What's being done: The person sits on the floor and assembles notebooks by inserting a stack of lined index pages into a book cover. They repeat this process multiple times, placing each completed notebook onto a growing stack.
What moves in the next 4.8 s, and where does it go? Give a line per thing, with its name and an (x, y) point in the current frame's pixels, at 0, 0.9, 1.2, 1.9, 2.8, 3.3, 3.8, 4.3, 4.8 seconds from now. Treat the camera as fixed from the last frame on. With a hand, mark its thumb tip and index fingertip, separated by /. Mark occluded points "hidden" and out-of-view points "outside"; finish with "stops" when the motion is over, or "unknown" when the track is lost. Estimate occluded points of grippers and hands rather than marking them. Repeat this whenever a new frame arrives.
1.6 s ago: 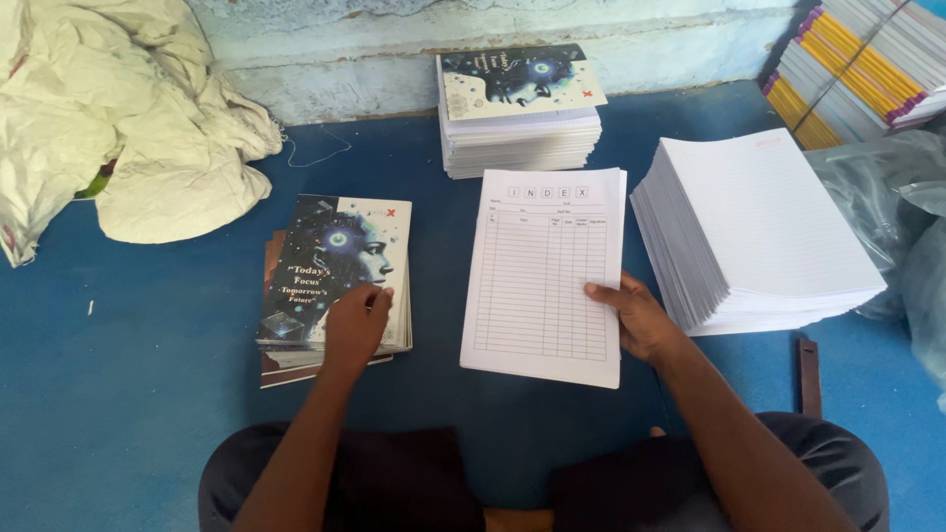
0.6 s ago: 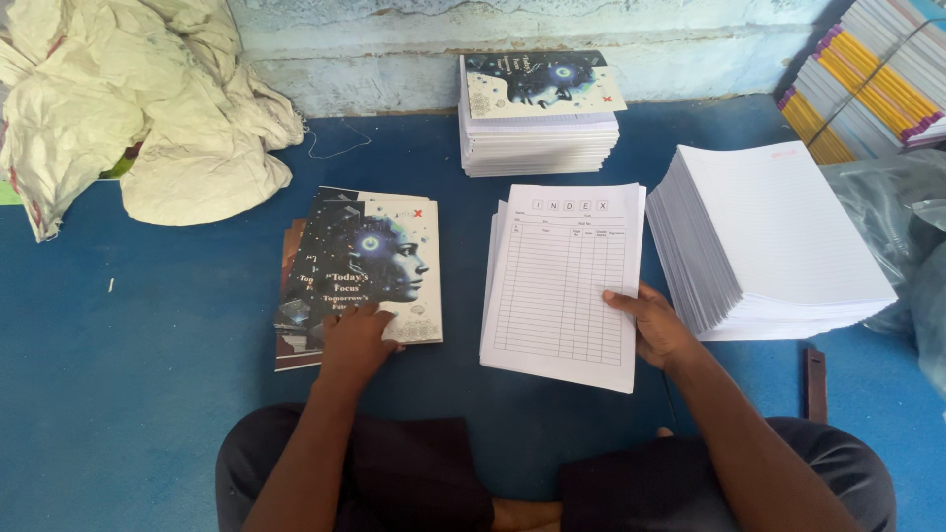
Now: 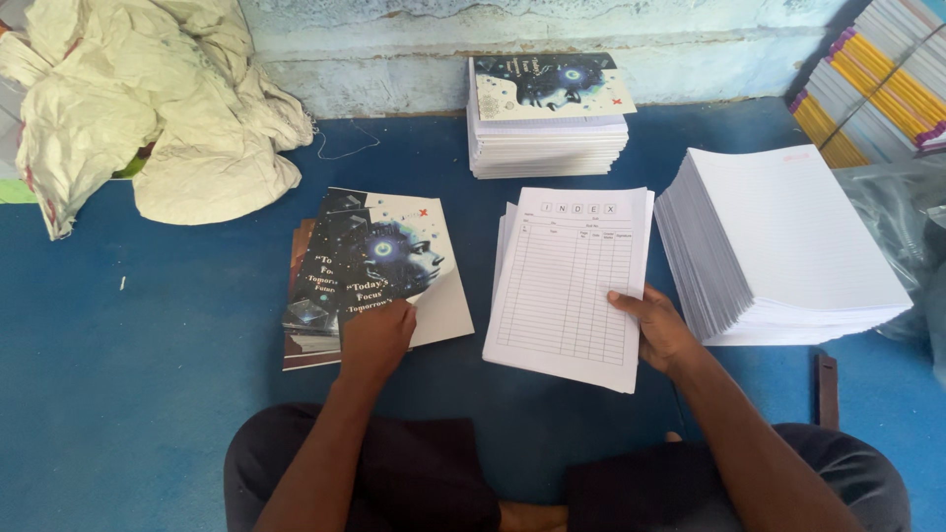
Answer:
notebook cover with face print: (396, 269) (399, 258) (397, 257) (422, 263) (453, 275) (462, 276) (463, 273) (471, 273) (469, 281)
page bundle with index front: (571, 287) (488, 273) (473, 269) (467, 268) (465, 275) hidden hidden hidden hidden
left hand: (413, 310)/(405, 316) (434, 315)/(416, 306) (369, 296)/(348, 294) (351, 286)/(357, 269) (377, 283)/(387, 262) (383, 284)/(393, 264) (398, 286)/(406, 266) (410, 291)/(411, 265) (414, 293)/(417, 274)
right hand: (608, 295)/(603, 282) (514, 278)/(513, 265) (504, 273)/(506, 261) (501, 276)/(497, 258) (507, 293)/(498, 269) (509, 295)/(502, 270) (515, 287)/(504, 277) (520, 287)/(512, 281) (515, 294)/(512, 273)

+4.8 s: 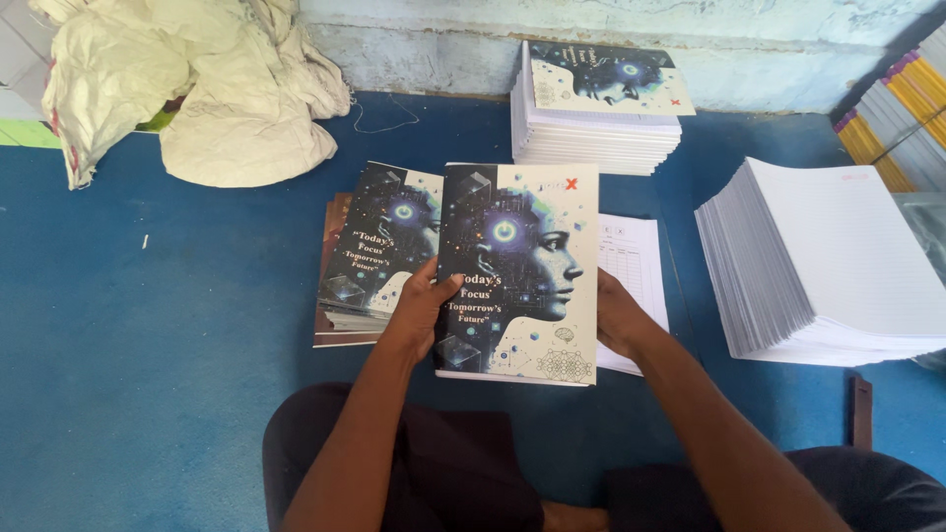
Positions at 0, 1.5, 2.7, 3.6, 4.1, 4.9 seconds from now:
notebook cover with face print: (517, 273) (592, 174) (629, 56) (610, 74) stops
left hand: (463, 279)/(465, 260) (442, 256)/(447, 267) (463, 260)/(464, 277) (463, 258)/(464, 274) (470, 262)/(474, 260) (489, 281)/(486, 271)
right hand: (563, 291)/(558, 269) (645, 204)/(635, 195) (630, 83)/(631, 85) (605, 103)/(604, 116) (614, 93)/(610, 133) (662, 222)/(653, 248)

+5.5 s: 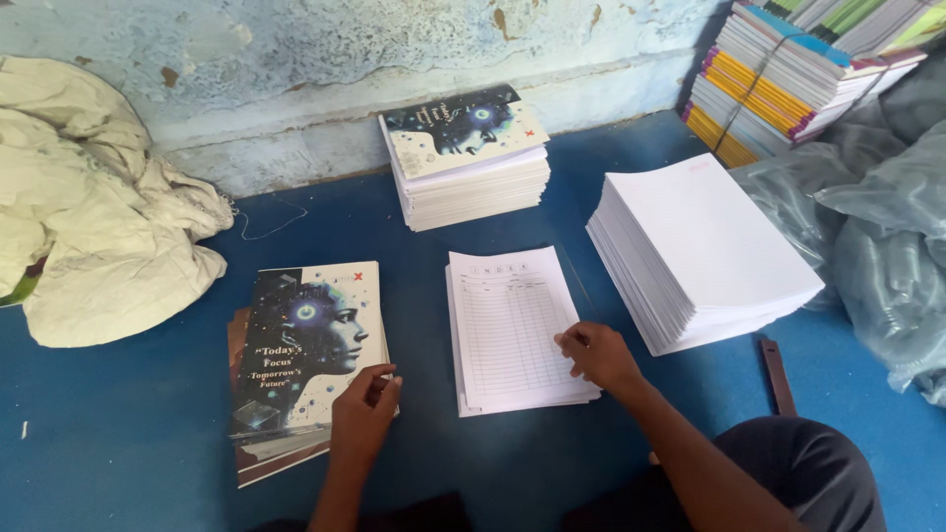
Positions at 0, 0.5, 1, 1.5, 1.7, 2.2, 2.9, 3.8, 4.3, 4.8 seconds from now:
bundle of lined pages: (709, 233) (709, 233) (709, 233) (709, 233) (704, 229) (712, 231) (630, 239) (481, 284) (499, 289) (517, 299)
left hand: (398, 382)/(394, 370) (399, 388)/(380, 403) (404, 390)/(390, 411) (440, 375)/(435, 396) (476, 372)/(474, 391) (506, 372)/(503, 391) (504, 338)/(519, 345) (510, 289)/(512, 286) (506, 294)/(510, 283) (501, 306)/(507, 295)
right hand: (557, 337)/(565, 349) (621, 282)/(613, 281) (766, 239)/(777, 223) (768, 279)/(817, 262) (768, 280)/(814, 260) (797, 251)/(819, 242) (707, 248)/(708, 231) (568, 349)/(559, 331) (571, 310)/(587, 284) (581, 311)/(566, 310)

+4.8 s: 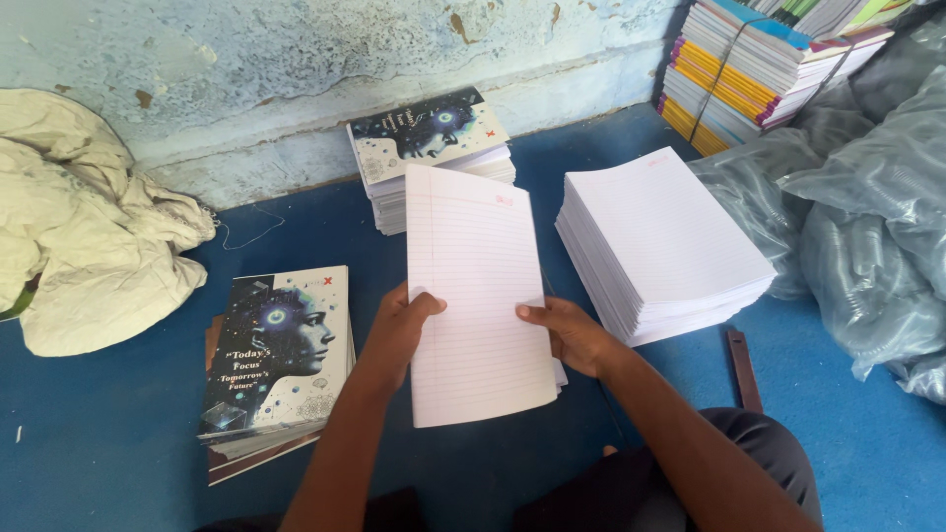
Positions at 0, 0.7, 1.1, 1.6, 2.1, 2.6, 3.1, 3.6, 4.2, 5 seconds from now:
bundle of lined pages: (477, 296) (508, 284) (537, 262) (534, 264) (537, 264) (539, 263) (540, 263) (530, 283) (503, 315) (501, 312)
folded index sheet: (484, 324) (484, 324) (484, 324) (484, 324) (481, 326) (480, 326) (464, 327) (403, 311) (461, 309) (458, 323)
left hand: (439, 303)/(449, 292) (414, 298)/(430, 296) (496, 390)/(501, 380) (499, 395)/(497, 377) (502, 403)/(494, 379) (482, 365)/(475, 364) (450, 343)/(446, 369) (373, 346)/(386, 335) (436, 333)/(443, 350) (416, 343)/(397, 339)
right hand: (521, 305)/(520, 305) (541, 296)/(539, 281) (568, 276)/(578, 265) (564, 276)/(575, 266) (566, 273)/(582, 263) (569, 273)/(586, 262) (567, 273)/(579, 260) (560, 289)/(570, 275) (528, 317)/(536, 301) (523, 317)/(530, 302)

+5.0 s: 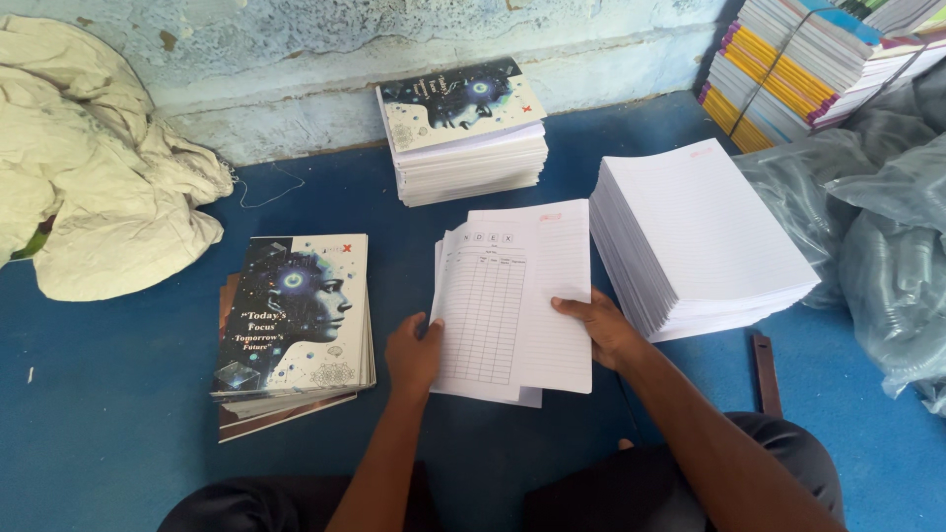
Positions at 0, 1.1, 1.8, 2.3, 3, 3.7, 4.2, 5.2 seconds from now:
folded index sheet: (485, 303) (491, 297) (496, 293) (497, 293) (497, 296) (509, 310) (516, 286) (513, 278)
left hand: (439, 319)/(419, 313) (433, 307)/(439, 309) (441, 301)/(452, 298) (438, 295)/(455, 298) (439, 297)/(457, 301) (461, 306)/(468, 313) (481, 290)/(485, 284) (479, 295)/(485, 280)
right hand: (552, 302)/(558, 288) (551, 301)/(553, 286) (547, 303)/(545, 289) (546, 304)/(544, 289) (543, 312)/(543, 289) (559, 286)/(545, 296) (541, 306)/(541, 302) (546, 304)/(533, 295)

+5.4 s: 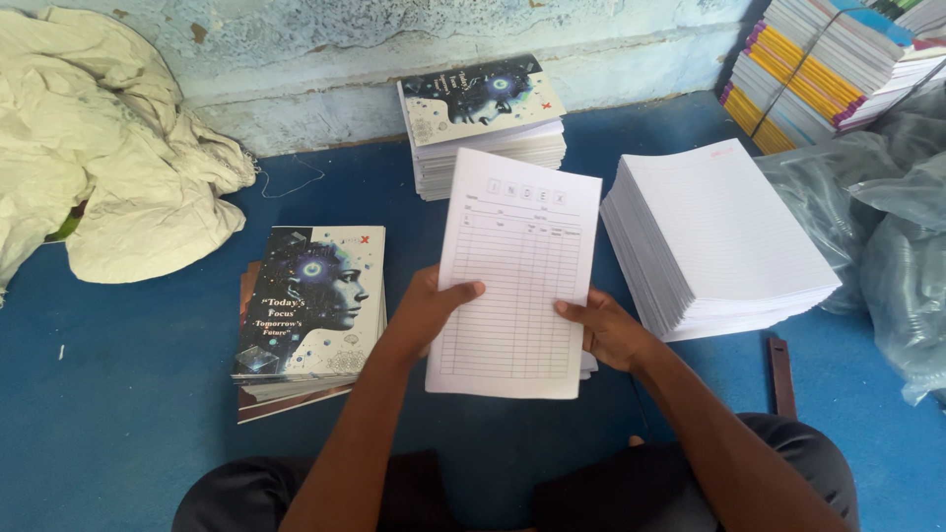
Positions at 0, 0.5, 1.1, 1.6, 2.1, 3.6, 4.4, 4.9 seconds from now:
folded index sheet: (514, 275) (535, 277) (538, 278) (538, 278) (535, 280) (380, 292) (399, 281) hidden
notebook cover with face print: (313, 300) (313, 300) (306, 298) (324, 305) (321, 305) (308, 286) (348, 290) (362, 291)
left hand: (481, 288)/(486, 273) (437, 293)/(442, 299) (356, 388)/(344, 324) (364, 386)/(359, 345) (348, 339)/(345, 339) (312, 319)/(260, 316) (295, 310)/(306, 288) (304, 309)/(315, 287)
right hand: (556, 305)/(546, 291) (575, 295)/(567, 283) (574, 295)/(569, 282) (572, 294)/(568, 280) (569, 293)/(568, 282) (408, 301)/(404, 286) (439, 298)/(432, 277) (445, 309)/(435, 281)

